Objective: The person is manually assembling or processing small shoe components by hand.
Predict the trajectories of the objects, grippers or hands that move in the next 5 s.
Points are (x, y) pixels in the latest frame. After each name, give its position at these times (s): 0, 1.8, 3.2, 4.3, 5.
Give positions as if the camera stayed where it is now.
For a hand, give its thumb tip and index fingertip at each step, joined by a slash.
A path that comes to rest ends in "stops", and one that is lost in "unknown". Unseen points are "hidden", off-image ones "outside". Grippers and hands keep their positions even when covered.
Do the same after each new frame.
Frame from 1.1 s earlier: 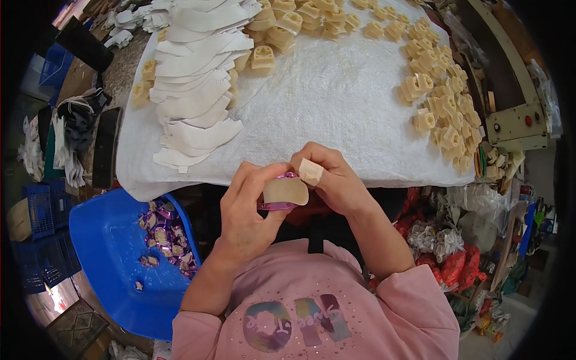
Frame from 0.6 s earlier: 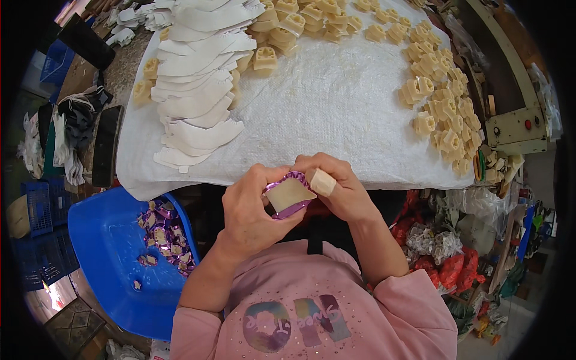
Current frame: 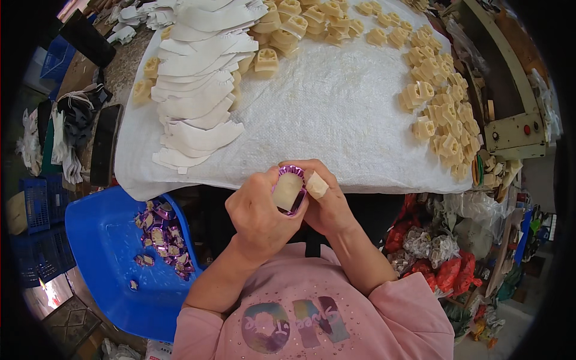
curved white strip with purple foil face: (207, 139) (194, 149) (228, 164) (250, 158) (245, 168)
beige plastic shoe heel: (266, 61) (266, 61) (268, 65) (296, 118) (288, 120)
beige plastic shoe heel: hidden hidden hidden (313, 117) (321, 154)
left hand: (302, 184)/(278, 173) (196, 172)/(188, 150) (244, 162)/(262, 155) (234, 160)/(262, 148) (235, 168)/(253, 153)
right hand: (306, 174)/(283, 167) (232, 142)/(232, 129) (285, 74)/(276, 57) (319, 134)/(319, 107) (325, 164)/(326, 134)

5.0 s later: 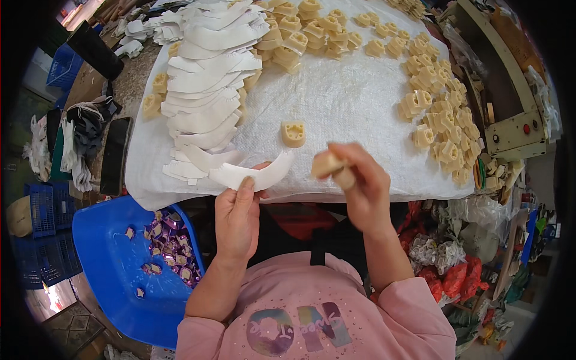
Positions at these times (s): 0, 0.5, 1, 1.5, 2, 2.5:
curved white strip with purple foil face: (256, 178) (269, 192) (270, 199) (274, 191) (284, 200) (294, 204)
beige plastic shoe heel: (327, 165) (300, 211) (301, 206) (291, 192) (293, 191) (305, 202)
left hand: (246, 179)/(263, 164) (262, 195)/(289, 177) (274, 202)/(291, 183) (263, 193)/(270, 185) (284, 204)/(283, 186) (294, 205)/(293, 196)
right hand: (331, 174)/(331, 146) (305, 205)/(311, 198) (304, 200)/(312, 192) (307, 202)/(306, 201) (306, 207)/(304, 205) (307, 211)/(310, 207)

